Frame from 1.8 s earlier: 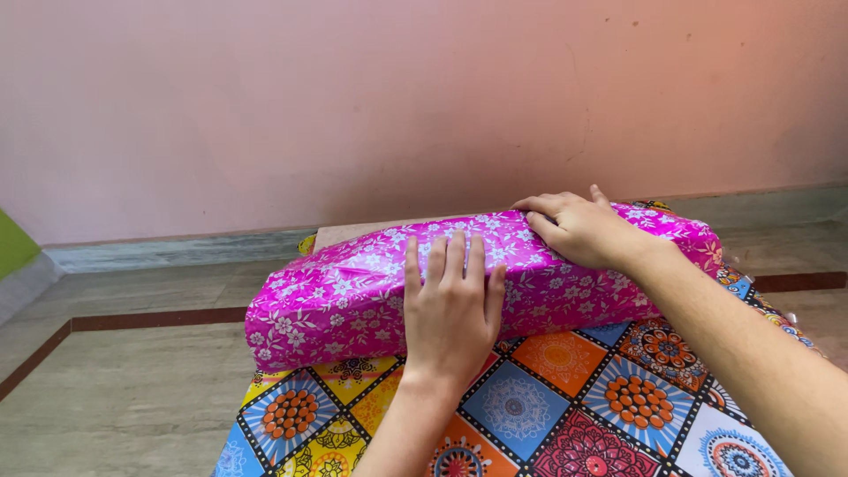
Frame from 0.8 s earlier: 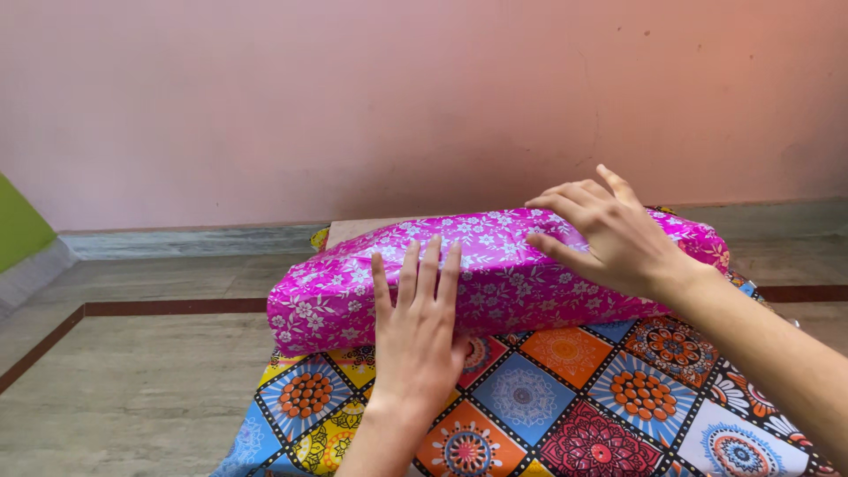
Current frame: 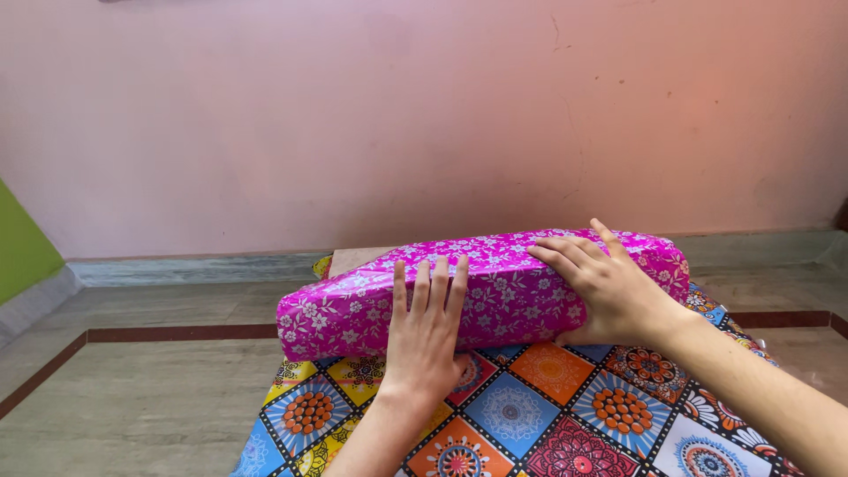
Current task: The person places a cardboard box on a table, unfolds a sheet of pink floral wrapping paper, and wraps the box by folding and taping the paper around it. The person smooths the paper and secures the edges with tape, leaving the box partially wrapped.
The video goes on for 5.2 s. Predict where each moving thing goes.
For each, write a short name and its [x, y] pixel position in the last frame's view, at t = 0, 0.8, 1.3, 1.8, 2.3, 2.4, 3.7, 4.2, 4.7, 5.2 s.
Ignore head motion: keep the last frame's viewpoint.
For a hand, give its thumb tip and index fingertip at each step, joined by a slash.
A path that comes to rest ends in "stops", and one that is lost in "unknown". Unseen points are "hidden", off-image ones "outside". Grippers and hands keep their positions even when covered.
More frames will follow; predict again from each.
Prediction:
box in pink floral wrapping paper: [485, 291] [478, 270] [468, 261] [468, 256] [465, 257] [465, 257] [418, 294] [397, 297] [395, 286] [394, 287]
left hand: [464, 362]/[456, 259] [461, 317]/[458, 219] [465, 311]/[460, 241] [478, 324]/[461, 248] [514, 339]/[464, 278] [517, 334]/[463, 276] [452, 283]/[382, 251] [436, 304]/[388, 233] [433, 298]/[398, 231] [440, 291]/[393, 229]
right hand: [558, 343]/[526, 242] [544, 318]/[525, 200] [549, 289]/[516, 195] [535, 276]/[507, 203] [526, 268]/[505, 205] [526, 268]/[505, 206] [481, 309]/[459, 281] [470, 377]/[460, 328] [466, 389]/[461, 330] [468, 386]/[464, 331]

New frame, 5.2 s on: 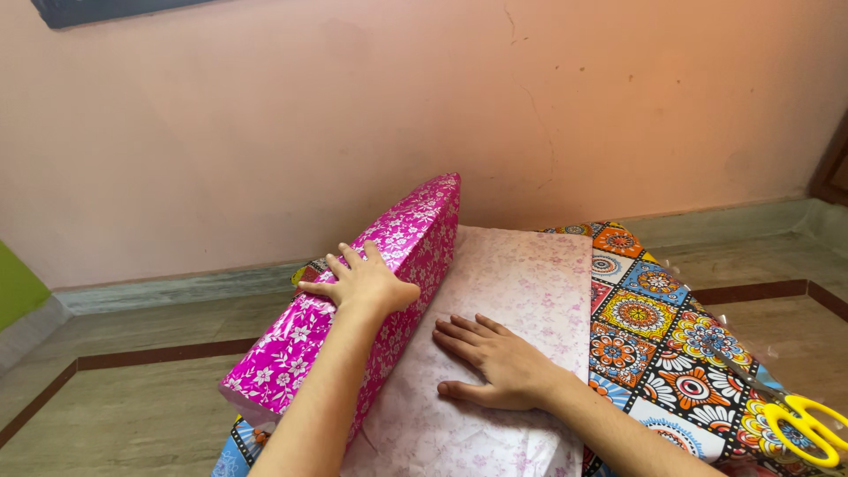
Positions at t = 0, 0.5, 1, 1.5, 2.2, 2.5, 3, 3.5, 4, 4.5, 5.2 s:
box in pink floral wrapping paper: [364, 298] [372, 301] [402, 276] [436, 270] [459, 256] [458, 256] [456, 260] [460, 259] [458, 256] [452, 255] [449, 265]
left hand: [411, 297]/[360, 238] [410, 304]/[352, 243] [398, 318]/[391, 231] [405, 313]/[418, 221] [425, 301]/[438, 227] [427, 298]/[434, 227] [425, 294]/[435, 228] [425, 331]/[411, 256] [438, 293]/[434, 232] [446, 303]/[428, 242] [603, 384]/[584, 328]
right hand: [444, 391]/[439, 334] [439, 397]/[436, 335] [404, 415]/[434, 343] [380, 404]/[434, 349] [404, 390]/[434, 321] [403, 394]/[432, 323] [406, 396]/[432, 323] [442, 407]/[456, 339] [531, 348]/[549, 292] [535, 349]/[550, 298] [729, 307]/[726, 289]

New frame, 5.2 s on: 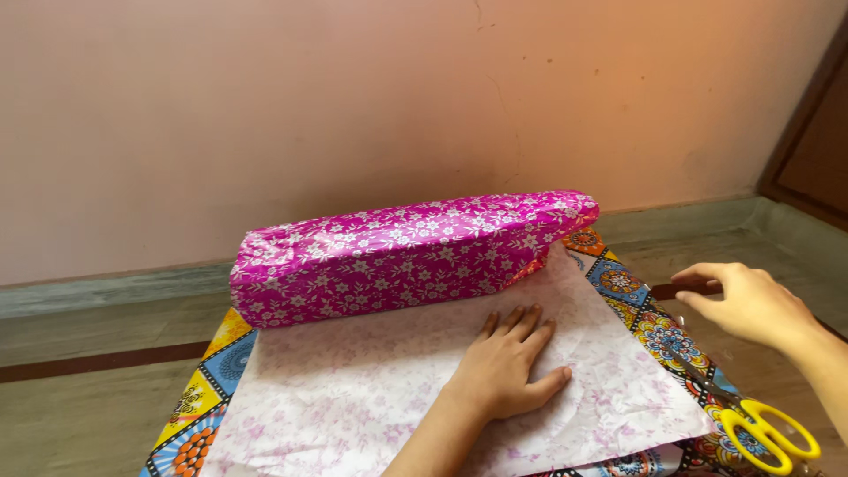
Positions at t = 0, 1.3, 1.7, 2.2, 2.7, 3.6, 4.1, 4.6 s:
small piece of clear tape: [655, 291] [646, 282] [648, 279] [647, 278] [619, 282] [543, 312] [460, 290] [450, 290]
left hand: [563, 377]/[547, 321] [625, 363]/[600, 305] [626, 362]/[601, 305] [624, 365]/[600, 308] [585, 319]/[569, 290] [524, 326]/[526, 319] [427, 325]/[426, 308] [418, 303]/[419, 228]
right hand: [682, 299]/[680, 282] [663, 273]/[656, 277] [669, 267]/[658, 274] [666, 271]/[656, 278] [641, 269]/[623, 283] [557, 308]/[554, 311] [476, 344]/[466, 290] [449, 371]/[455, 297]

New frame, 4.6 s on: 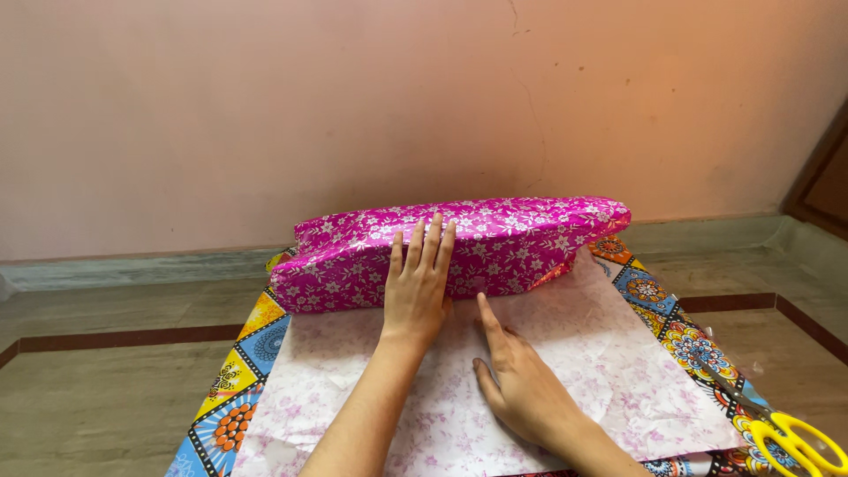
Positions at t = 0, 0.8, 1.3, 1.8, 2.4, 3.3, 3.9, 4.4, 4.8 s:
box in pink floral wrapping paper: [448, 252] [450, 250] [453, 252] [456, 250] [463, 246] [466, 249] [475, 244] [482, 265] [485, 282]
small piece of clear tape: [480, 285] [492, 285] [485, 319] [497, 278] [489, 145] [483, 144] [482, 144] [484, 176] [496, 219]
left hand: [445, 297]/[452, 223] [447, 294]/[452, 227] [434, 279]/[451, 229] [436, 264]/[454, 233] [439, 263]/[458, 235] [427, 271]/[416, 200] [426, 287]/[412, 192] [428, 318]/[413, 216] [432, 342]/[420, 246]
right hand: [476, 365]/[485, 292] [480, 364]/[495, 285] [510, 460]/[502, 330] [497, 374]/[506, 286] [491, 256]/[490, 138] [503, 264]/[488, 137] [501, 279]/[480, 138] [502, 312]/[502, 183] [506, 342]/[511, 237]

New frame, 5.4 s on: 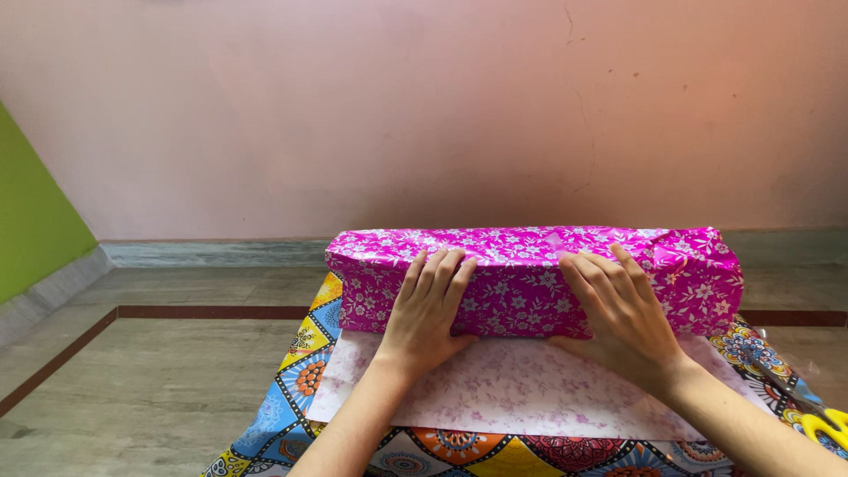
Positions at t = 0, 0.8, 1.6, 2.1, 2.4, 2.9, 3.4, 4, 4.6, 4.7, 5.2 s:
small piece of clear tape: [554, 242] [516, 246] [521, 246] [522, 235] [524, 236] [521, 234] [525, 222] [534, 220] [563, 221] stops
left hand: [478, 339]/[472, 255] [541, 394]/[559, 376] [559, 411]/[552, 376] [519, 443]/[523, 407] [502, 449]/[509, 417] [501, 427]/[497, 420] [504, 340]/[494, 333] [506, 297]/[502, 292] [506, 297]/[494, 292] [508, 298]/[495, 290] [418, 296]/[410, 282]
right hand: [551, 346]/[567, 256] [520, 336]/[527, 255] [518, 335]/[530, 257] [542, 330]/[536, 253] [538, 333]/[538, 253] [540, 333]/[536, 250] [549, 306]/[541, 225] [557, 332]/[540, 217] [586, 293]/[569, 211] [584, 291]/[566, 209] [583, 287]/[564, 212]

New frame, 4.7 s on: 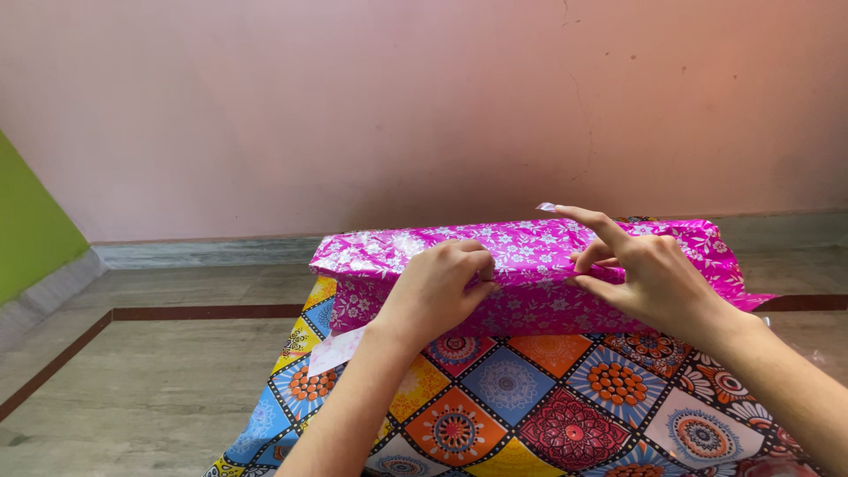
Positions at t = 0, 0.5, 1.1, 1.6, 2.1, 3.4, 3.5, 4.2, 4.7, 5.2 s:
box in pink floral wrapping paper: [527, 278] [524, 278] [523, 278] [522, 277] [522, 278] [514, 277] [514, 277] [511, 271] stops
small piece of clear tape: [546, 207] [548, 207] [544, 202] [546, 199] [578, 207] [504, 269] [503, 268] [498, 257] [503, 260] [505, 263]
left hand: [494, 288]/[481, 281] [403, 288]/[395, 274] [395, 261]/[406, 248] [499, 287]/[486, 280] [499, 282]/[490, 273] [492, 279]/[486, 270] [493, 279]/[487, 271] [508, 284]/[492, 252] stops
right hand: [571, 280]/[552, 197] [570, 275]/[550, 199] [566, 275]/[546, 195] [568, 278]/[548, 194] [597, 257]/[593, 211] [512, 272]/[511, 263] [516, 267]/[511, 260] [502, 257]/[497, 246] [507, 265]/[508, 257] [509, 265]/[525, 255]

